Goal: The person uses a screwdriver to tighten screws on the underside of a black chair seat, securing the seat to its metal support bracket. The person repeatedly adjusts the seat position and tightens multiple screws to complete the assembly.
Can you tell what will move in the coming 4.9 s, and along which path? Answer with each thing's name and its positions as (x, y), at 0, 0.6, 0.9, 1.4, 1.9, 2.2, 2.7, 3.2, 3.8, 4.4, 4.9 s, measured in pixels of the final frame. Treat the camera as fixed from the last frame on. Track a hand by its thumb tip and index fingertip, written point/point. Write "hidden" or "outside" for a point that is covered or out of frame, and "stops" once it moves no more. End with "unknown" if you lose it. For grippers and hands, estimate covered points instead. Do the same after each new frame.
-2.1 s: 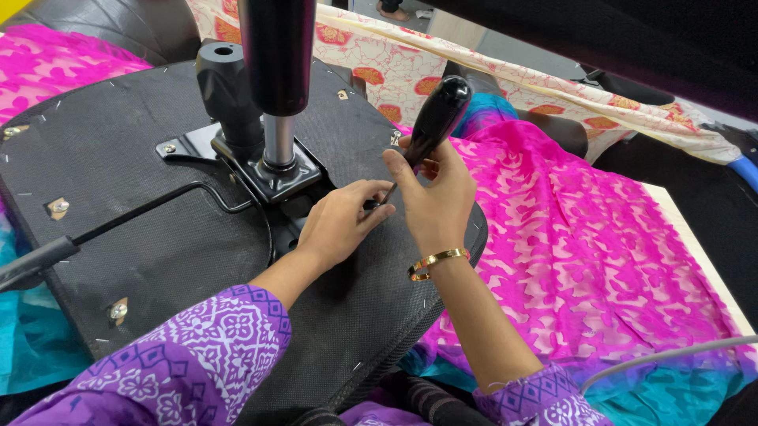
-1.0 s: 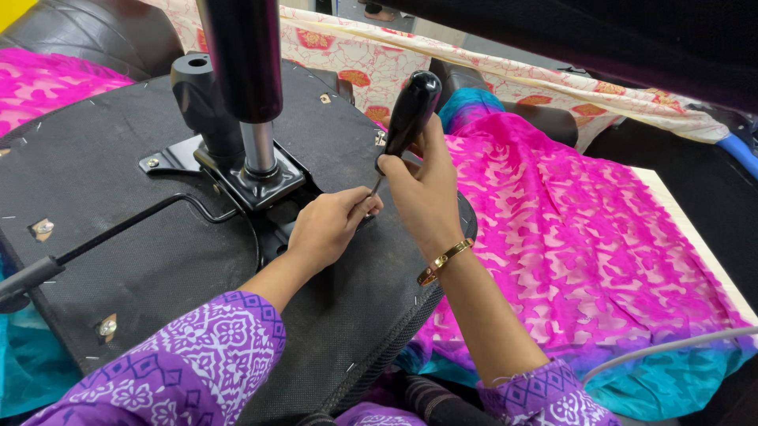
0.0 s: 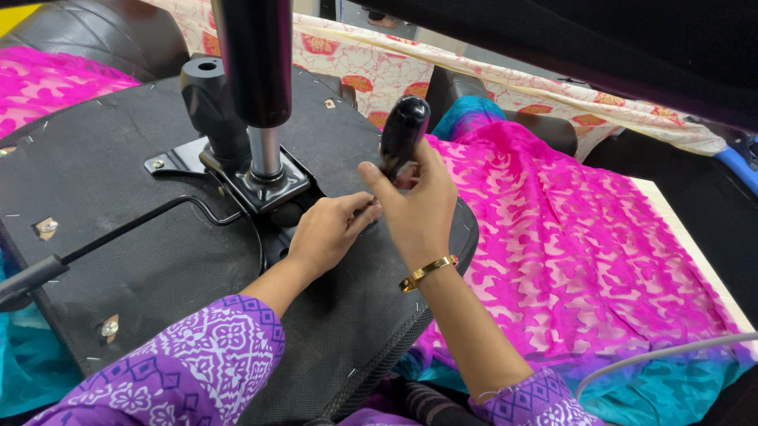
black-handled screwdriver: (394, 151) (385, 140) (378, 146) (402, 147) (381, 140) (381, 146) (411, 162) (394, 151) (390, 147) (393, 139) (397, 147)
left hand: (380, 210)/(373, 209) (376, 211)/(372, 198) (376, 206)/(374, 204) (380, 208)/(375, 205) (377, 205)/(372, 206) (378, 205)/(372, 209) (377, 210)/(374, 213) (377, 211)/(371, 213) (374, 210)/(372, 214) (375, 204)/(378, 195) (375, 205)/(377, 210)
right hand: (367, 171)/(393, 156) (372, 167)/(389, 134) (363, 173)/(379, 146) (371, 164)/(386, 154) (369, 168)/(388, 145) (367, 172)/(373, 146) (372, 167)/(388, 156) (366, 172)/(392, 157) (365, 171)/(385, 148) (376, 168)/(393, 144) (378, 171)/(381, 143)

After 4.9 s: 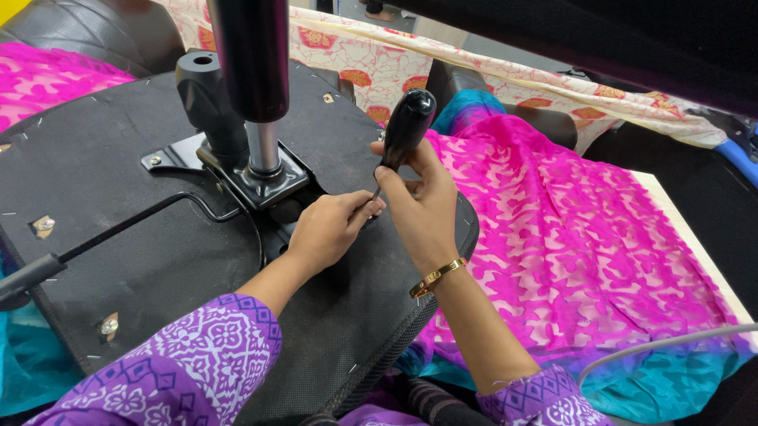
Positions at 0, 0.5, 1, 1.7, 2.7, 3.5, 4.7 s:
black-handled screwdriver: (399, 143) (393, 150) (391, 161) (411, 149) (399, 139) (403, 139) (393, 146)
left hand: (377, 202)/(379, 206) (380, 207)/(378, 205) (378, 209)/(380, 202) (378, 209)/(376, 202) (374, 220)/(376, 205) (344, 290)/(348, 258) (341, 272)/(347, 238)
right hand: (381, 167)/(383, 139) (376, 166)/(388, 138) (364, 174)/(390, 150) (389, 143)/(468, 82) (392, 112)/(411, 81) (419, 116)/(426, 65) (381, 113)/(404, 82)

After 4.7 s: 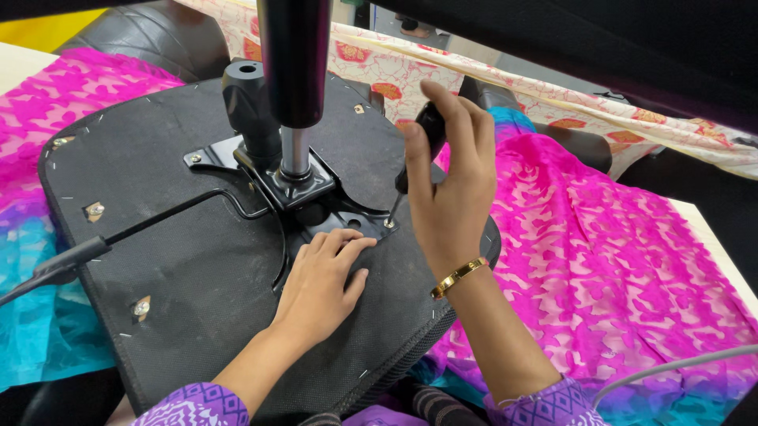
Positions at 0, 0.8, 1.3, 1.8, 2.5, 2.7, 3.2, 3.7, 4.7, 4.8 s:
black-handled screwdriver: (417, 153) (427, 143) (430, 136) (423, 135) stops
left hand: (363, 273)/(370, 241) (419, 200)/(396, 174) (421, 164)/(411, 149) (421, 162)/(414, 142) (425, 170)/(407, 151) (420, 174)/(407, 151) (416, 174)/(407, 147) (421, 171)/(411, 146) (418, 163)/(401, 155) (422, 166)/(407, 152)
right hand: (406, 122)/(429, 92) (419, 102)/(447, 72) (424, 108)/(454, 67) (428, 117)/(449, 63) (419, 124)/(438, 65) (416, 121)/(442, 64) (410, 120)/(437, 66) (404, 122)/(433, 64) stops

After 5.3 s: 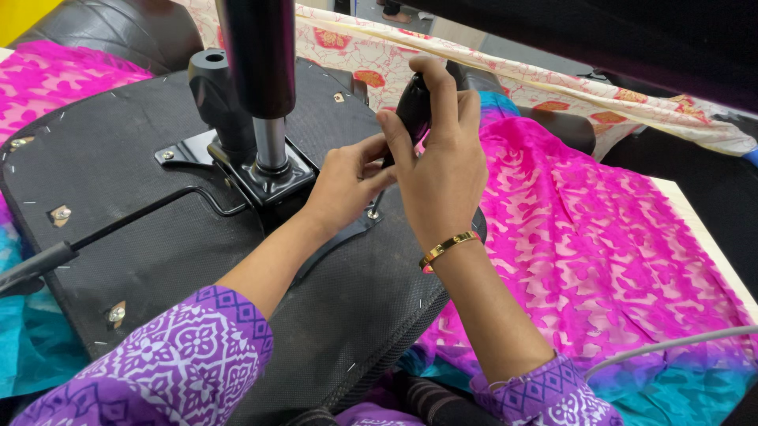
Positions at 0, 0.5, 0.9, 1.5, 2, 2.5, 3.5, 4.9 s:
left hand: (406, 167)/(403, 137) (402, 165)/(387, 154) (401, 166)/(391, 149) (397, 166)/(394, 141) (399, 168)/(390, 149) (413, 163)/(395, 157) (430, 168)/(408, 151) (419, 173)/(418, 175)
right hand: (382, 117)/(421, 65) (376, 104)/(411, 55) (377, 101)/(415, 59) (370, 100)/(413, 59) (377, 100)/(418, 61) (392, 105)/(425, 63) (423, 110)/(444, 65) (425, 125)/(446, 62)

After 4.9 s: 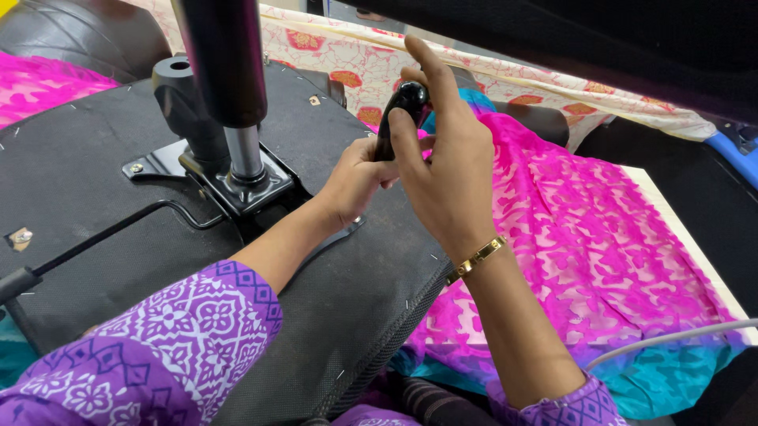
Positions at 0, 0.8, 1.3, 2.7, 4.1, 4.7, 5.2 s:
black-handled screwdriver: (392, 134) (393, 130) (393, 128) (375, 124) (385, 125) (398, 127) (397, 128)
left hand: (399, 169)/(399, 171) (415, 156)/(407, 166) (405, 166)/(395, 165) (402, 137)/(401, 140) (403, 136)/(399, 157) (395, 161)/(391, 151) (414, 145)/(402, 130)
right hand: (402, 120)/(420, 53) (374, 103)/(414, 84) (370, 108)/(417, 83) (349, 115)/(403, 82) (355, 104)/(392, 81) (377, 102)/(413, 84) (371, 100)/(409, 84)

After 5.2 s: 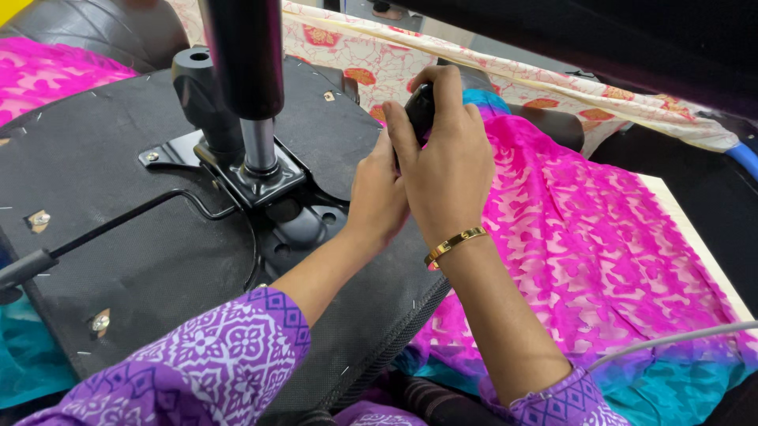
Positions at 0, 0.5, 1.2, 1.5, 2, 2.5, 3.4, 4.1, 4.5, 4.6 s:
black-handled screwdriver: (409, 133) (402, 130) (404, 132) (407, 132) (410, 137) (416, 127) (410, 129) (400, 134) (393, 140) (395, 155)
left hand: (425, 150)/(411, 135) (420, 141)/(420, 164) (416, 154)/(411, 168) (411, 168)/(413, 165) (411, 163)/(414, 159) (422, 159)/(418, 167) (432, 143)/(425, 150) (408, 169)/(413, 171) (405, 159)/(412, 167) (407, 172)/(411, 174)
right hand: (384, 105)/(422, 89) (374, 106)/(413, 89) (382, 101)/(424, 89) (388, 101)/(428, 94) (389, 111)/(416, 79) (404, 131)/(421, 77) (381, 120)/(419, 91) (368, 118)/(410, 86) (361, 120)/(404, 92) (363, 129)/(405, 108)

